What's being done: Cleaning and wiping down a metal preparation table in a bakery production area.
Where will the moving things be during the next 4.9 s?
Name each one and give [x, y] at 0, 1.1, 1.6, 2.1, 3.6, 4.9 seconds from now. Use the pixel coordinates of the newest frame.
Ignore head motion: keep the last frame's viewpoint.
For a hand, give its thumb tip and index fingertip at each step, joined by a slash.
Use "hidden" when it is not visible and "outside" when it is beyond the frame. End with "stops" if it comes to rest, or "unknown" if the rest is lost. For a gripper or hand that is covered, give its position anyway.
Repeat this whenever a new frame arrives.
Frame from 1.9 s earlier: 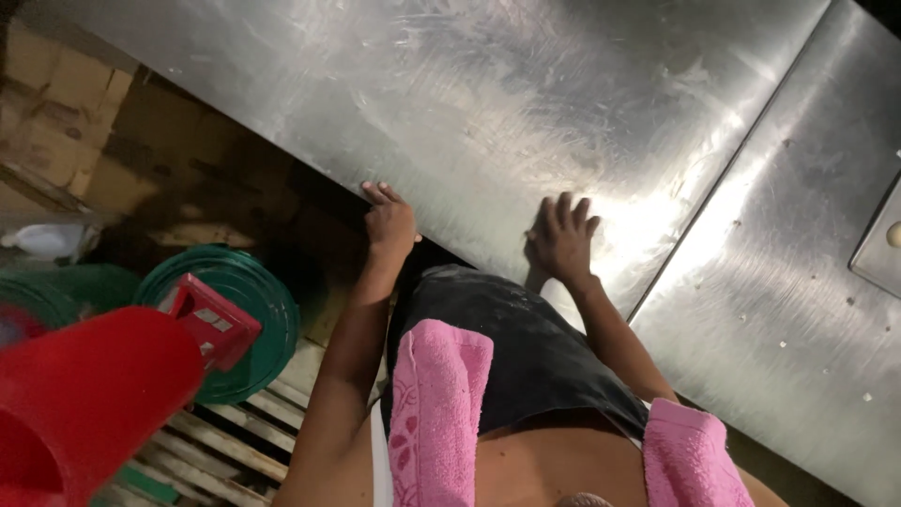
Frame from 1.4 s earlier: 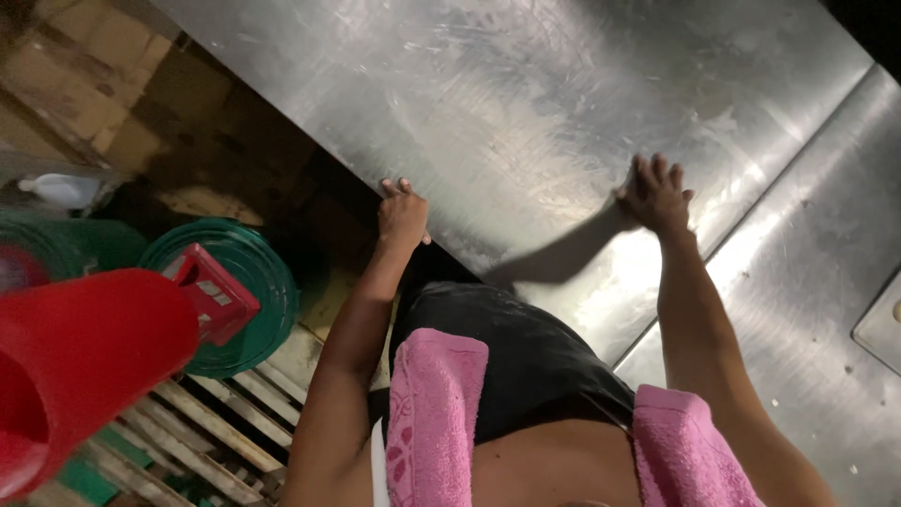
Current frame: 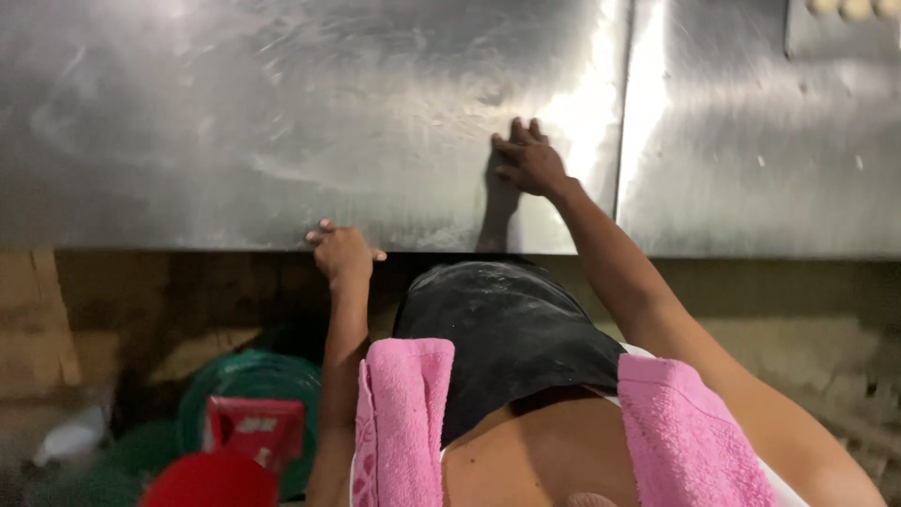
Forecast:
left hand: [378, 254]/[345, 241] [452, 231]/[415, 223] [548, 269]/[511, 264] [537, 308]/[500, 312] [303, 380]/[274, 378] outside
right hand: [497, 173]/[493, 137] [635, 164]/[645, 131] [656, 89]/[654, 43] [555, 131]/[561, 77] [395, 152]/[406, 95] [157, 146]/[108, 109]

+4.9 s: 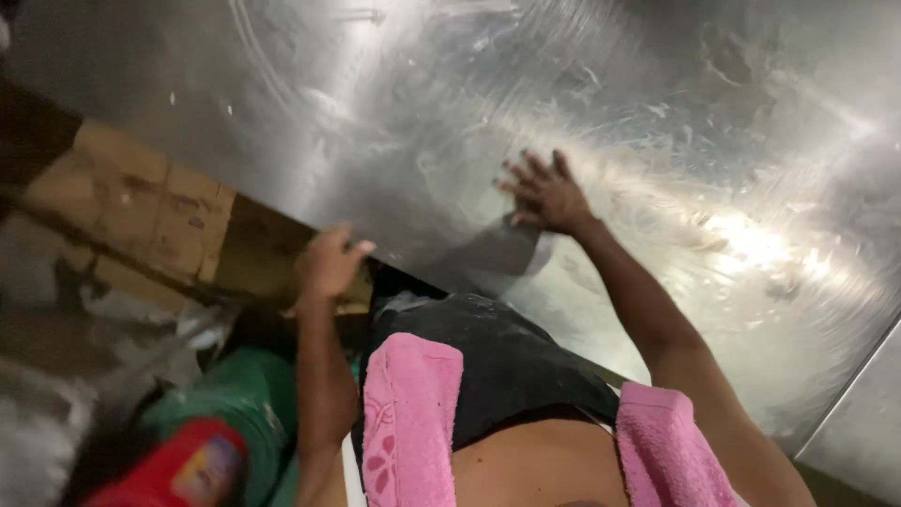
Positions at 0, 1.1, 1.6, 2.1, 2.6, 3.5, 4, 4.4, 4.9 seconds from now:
left hand: [370, 246]/[348, 230] [234, 176]/[157, 125] [228, 170]/[147, 119] [225, 174]/[144, 121] [219, 164]/[161, 130] [228, 176]/[142, 122] [222, 171]/[163, 136] [228, 176]/[147, 126] [227, 175]/[147, 120]
right hand: [515, 228]/[497, 184] outside outside outside [354, 96]/[366, 59] [341, 122]/[358, 88] [471, 48]/[492, 31] [420, 73]/[437, 66] [404, 130]/[418, 96]

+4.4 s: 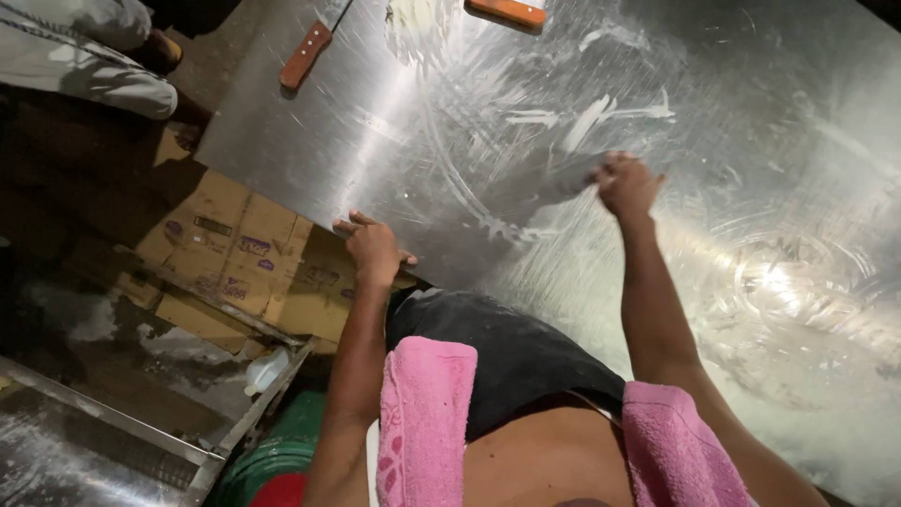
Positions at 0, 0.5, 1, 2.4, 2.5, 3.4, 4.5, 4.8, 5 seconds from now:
left hand: [412, 259]/[347, 214] [413, 259]/[351, 210] [417, 246]/[355, 204] [383, 236]/[350, 210] [389, 246]/[351, 219] [417, 262]/[365, 216] [476, 311]/[432, 251] stops
right hand: [594, 171]/[604, 163] [571, 219]/[588, 190] [626, 166]/[650, 150] [607, 148]/[642, 136] [603, 150]/[640, 136] [631, 205]/[646, 183] [629, 283]/[631, 253] [686, 241]/[707, 209] [672, 271]/[691, 237]

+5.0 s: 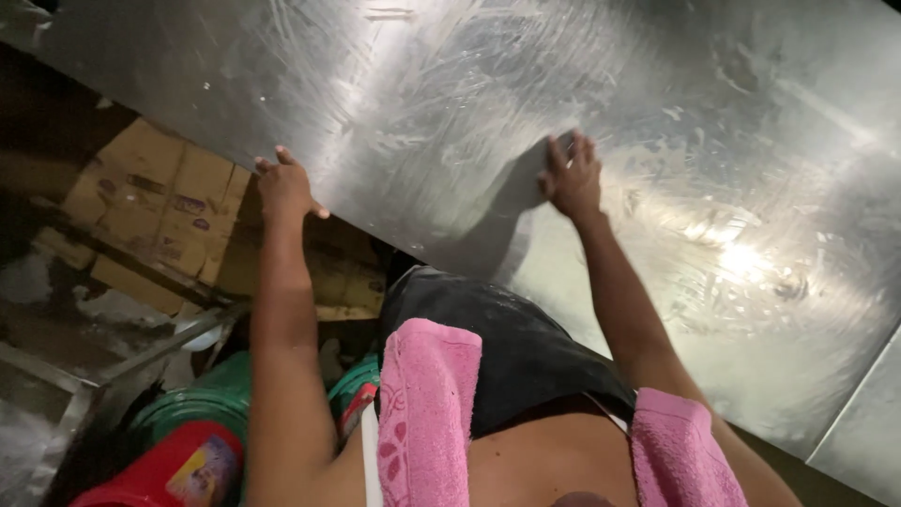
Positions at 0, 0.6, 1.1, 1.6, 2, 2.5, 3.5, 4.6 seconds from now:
left hand: [327, 213]/[274, 144] [321, 210]/[268, 145] [321, 215]/[293, 177] [313, 215]/[288, 170] [314, 214]/[292, 173] [317, 220]/[289, 186] [303, 203]/[287, 190] [292, 207]/[281, 191]
right hand: [541, 175]/[553, 135] [629, 212]/[664, 185] [502, 175]/[519, 140] [467, 225]/[470, 192] [481, 236]/[488, 205] [571, 257]/[578, 226] [533, 235]/[525, 195] [543, 209]/[527, 179]

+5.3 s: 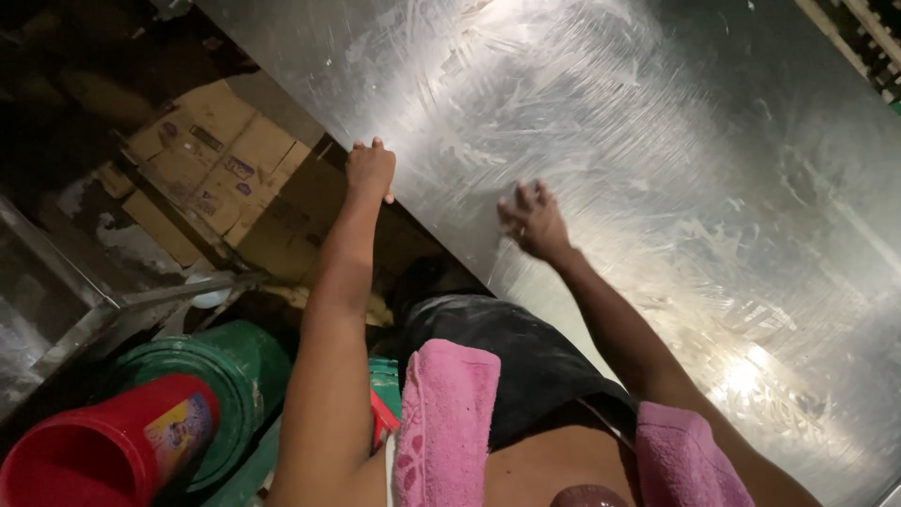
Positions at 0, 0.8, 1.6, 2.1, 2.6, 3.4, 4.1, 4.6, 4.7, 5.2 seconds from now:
left hand: [378, 178]/[375, 166] [382, 174]/[376, 162] [395, 195]/[386, 172] [477, 279]/[451, 247] [475, 274]/[439, 228] [489, 286]/[453, 237] [572, 369]/[537, 321] [566, 365]/[541, 334] [566, 366]/[541, 335] [569, 368]/[539, 352]
right hand: [500, 232]/[499, 199] [581, 216]/[608, 191] [588, 326]/[585, 293] [595, 318]/[592, 289] [612, 338]/[625, 311] [706, 394]/[719, 361] [767, 440]/[771, 409] [758, 447]/[768, 418] [760, 466]/[771, 437] [800, 469]/[828, 431]

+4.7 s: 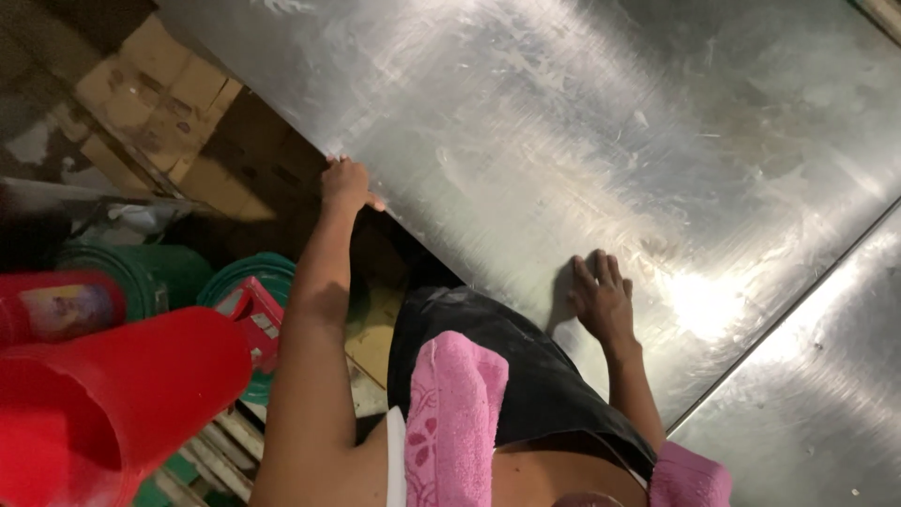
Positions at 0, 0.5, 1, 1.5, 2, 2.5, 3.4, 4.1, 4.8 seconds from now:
left hand: [380, 209]/[355, 179] [379, 207]/[352, 195] [376, 208]/[352, 181] [381, 208]/[353, 186] [384, 199]/[342, 162] [377, 205]/[354, 190] [384, 207]/[355, 178] stops
right hand: [571, 296]/[576, 260] [620, 301]/[652, 259] [678, 225]/[722, 181] [644, 285]/[668, 255] [612, 331]/[641, 297] [703, 204]/[748, 178] [625, 322]/[642, 291] [610, 220]/[631, 191] [657, 240]/[681, 219]

